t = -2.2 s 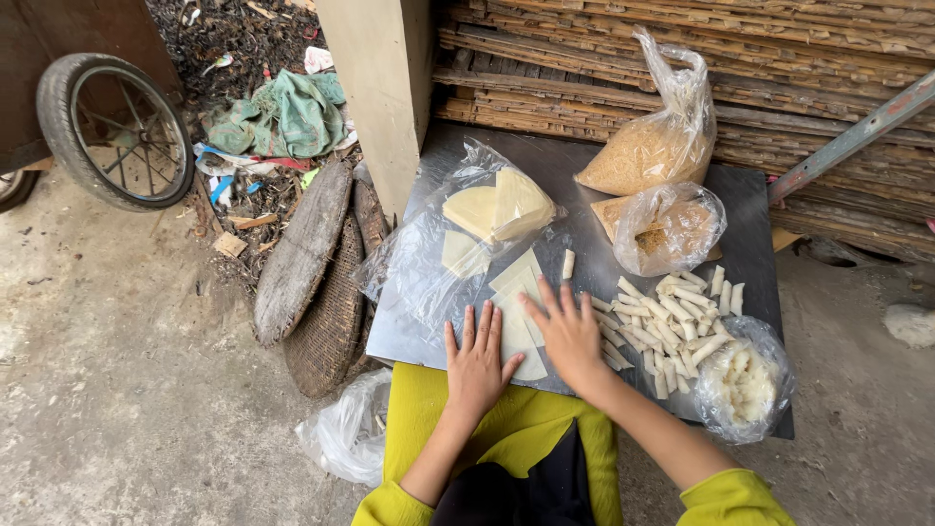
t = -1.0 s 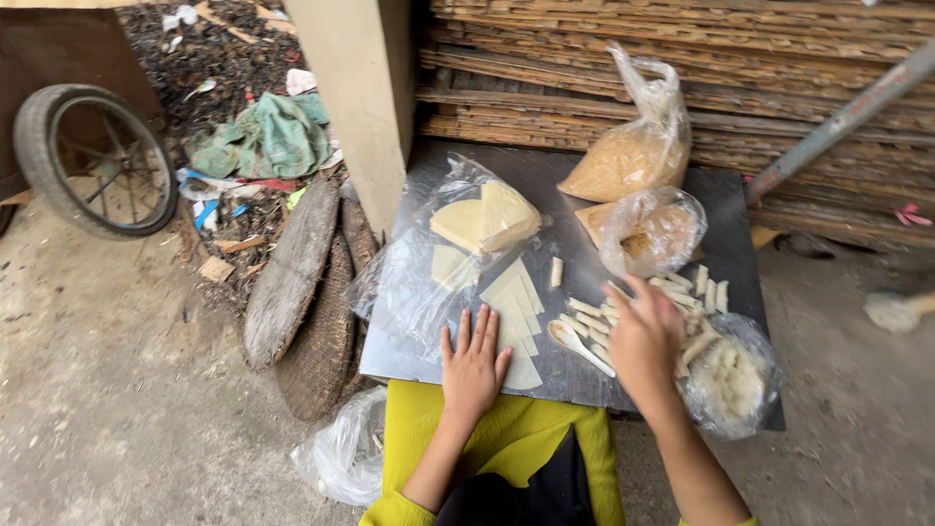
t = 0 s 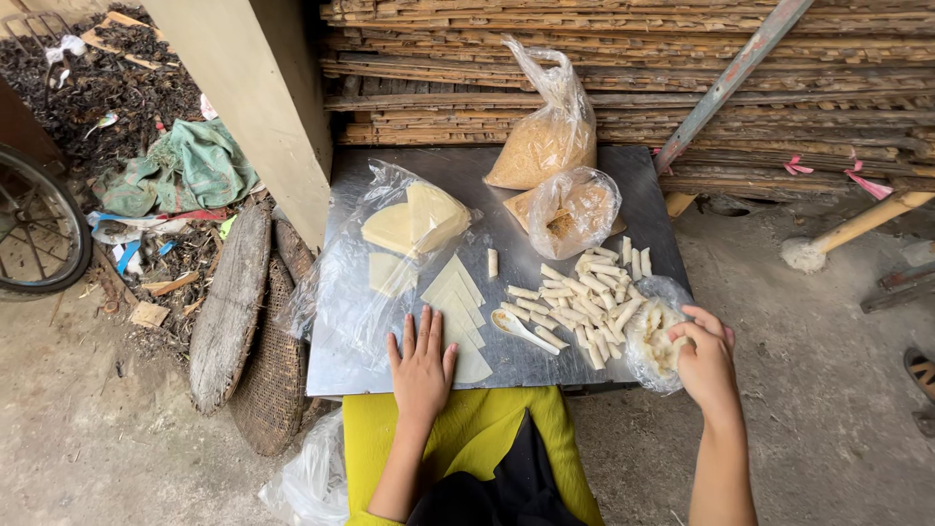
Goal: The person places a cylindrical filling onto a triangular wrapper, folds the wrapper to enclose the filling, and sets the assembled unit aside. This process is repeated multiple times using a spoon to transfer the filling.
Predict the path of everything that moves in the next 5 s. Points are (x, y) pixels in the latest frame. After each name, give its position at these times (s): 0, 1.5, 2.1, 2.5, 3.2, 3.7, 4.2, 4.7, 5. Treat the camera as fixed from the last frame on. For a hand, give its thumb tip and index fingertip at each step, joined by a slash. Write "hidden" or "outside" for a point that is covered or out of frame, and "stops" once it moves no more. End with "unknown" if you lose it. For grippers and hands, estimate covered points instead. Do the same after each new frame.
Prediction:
left hand: (454, 344)/(434, 310) (448, 338)/(432, 309) (447, 339)/(431, 309) (447, 341)/(431, 310) (445, 348)/(427, 311) (446, 348)/(429, 311) (445, 346)/(428, 310) (447, 317)/(434, 285) (446, 315)/(433, 286)
right hand: (686, 346)/(665, 339) (475, 292)/(467, 283) (486, 296)/(453, 270) (492, 263)/(462, 239) (493, 316)/(448, 294) (492, 299)/(447, 279) (492, 280)/(458, 254) (494, 281)/(463, 252) (495, 272)/(461, 246)

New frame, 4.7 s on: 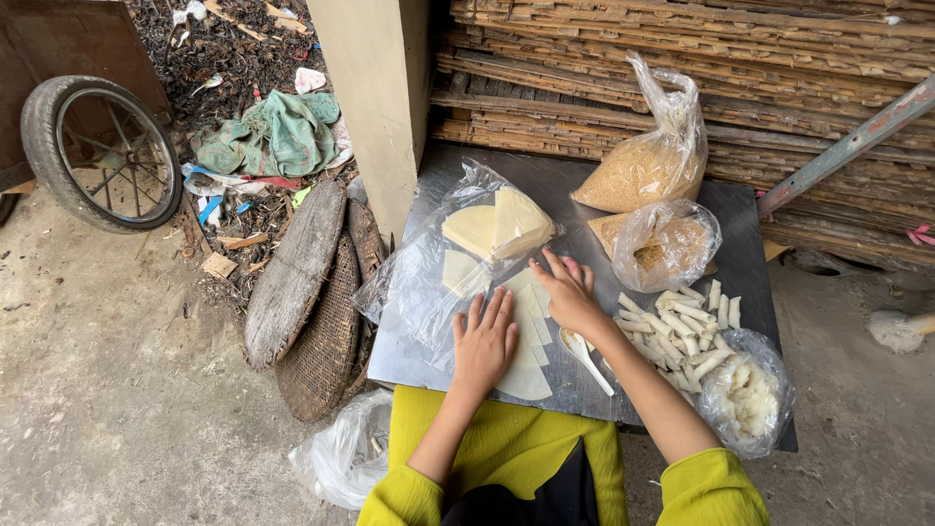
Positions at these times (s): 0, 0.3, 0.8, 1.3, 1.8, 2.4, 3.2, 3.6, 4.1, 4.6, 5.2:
white plastic spoon: (584, 357) (584, 357) (584, 357) (575, 354) (667, 261) (634, 257) (549, 372) (539, 378) (538, 379) (583, 368) (575, 374)
left hand: (512, 329)/(505, 294) (512, 327)/(503, 294) (509, 327)/(502, 296) (492, 377)/(487, 352) (492, 394)/(488, 367) (493, 392)/(487, 367) (488, 393)/(498, 370) (498, 390)/(500, 383) (500, 394)/(502, 384) (503, 393)/(508, 366) (502, 392)/(509, 380)
right hand: (560, 299)/(533, 264) (563, 291)/(532, 259) (579, 271)/(571, 235) (590, 377)/(599, 378) (689, 274)/(695, 270) (644, 248)/(632, 242) (578, 373)/(571, 365) (562, 385)/(558, 370) (566, 384)/(559, 370) (606, 381)/(609, 375) (589, 389)/(602, 376)

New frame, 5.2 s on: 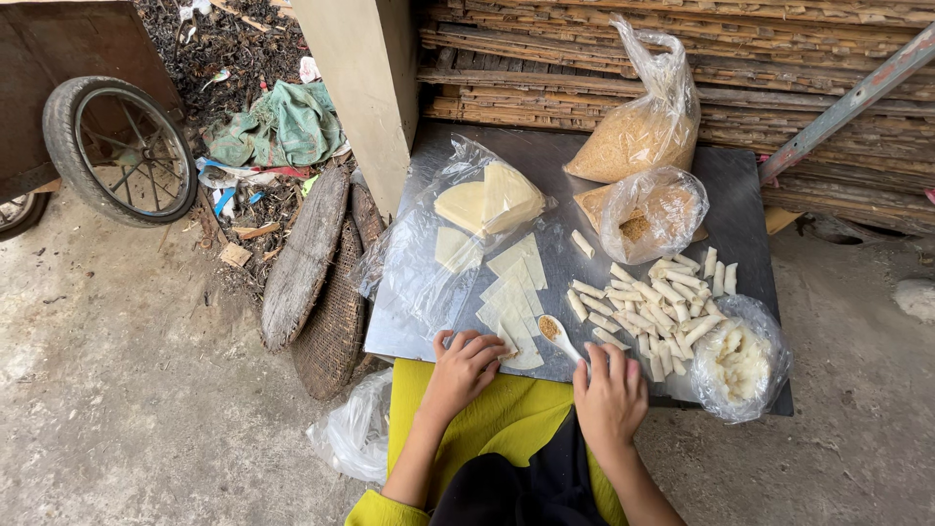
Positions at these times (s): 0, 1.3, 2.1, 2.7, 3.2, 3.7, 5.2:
triangular pastry wrapper: (519, 352) (501, 336) (504, 334) (507, 323) (505, 318) (503, 309) (512, 299)
left hand: (496, 363)/(503, 351) (500, 337)/(501, 330) (501, 337)/(501, 331) (504, 331)/(503, 324) (503, 326)/(504, 315) (500, 322)/(500, 307) (496, 335)/(496, 325)
right hand: (585, 359)/(597, 346) (509, 335)/(511, 329) (509, 337)/(513, 327) (511, 329)/(512, 321) (510, 324)/(511, 314) (513, 319)/(513, 308) (511, 309)/(516, 293)

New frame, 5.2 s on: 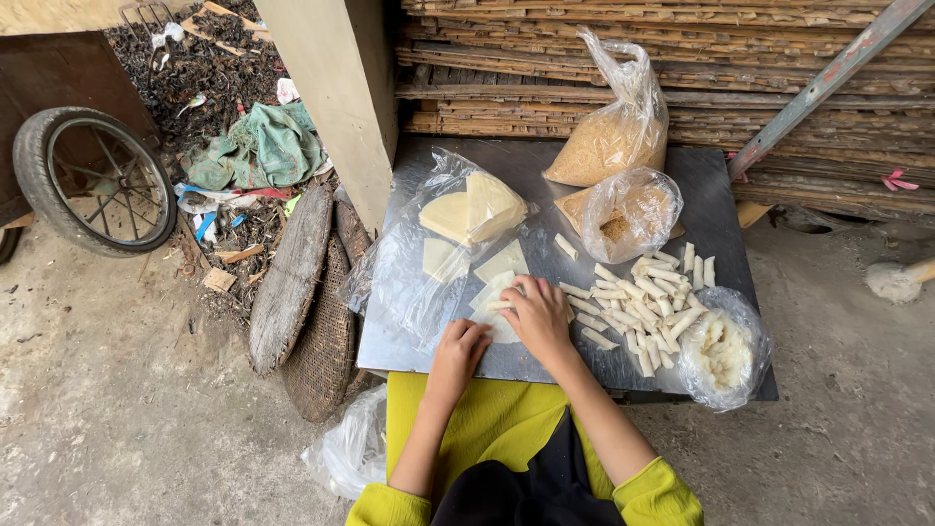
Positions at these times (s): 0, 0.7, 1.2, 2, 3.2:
white plastic spoon: (551, 352) (551, 352) (555, 329) (625, 215) (595, 282)
left hand: (487, 341)/(487, 331) (489, 340)/(487, 333) (494, 362)/(492, 359) (491, 369)/(493, 360) (482, 373)/(482, 364)
right hand: (501, 314)/(505, 298) (679, 296)/(683, 282) (568, 355)/(577, 350) (644, 230)/(655, 219) (621, 293)/(618, 288)

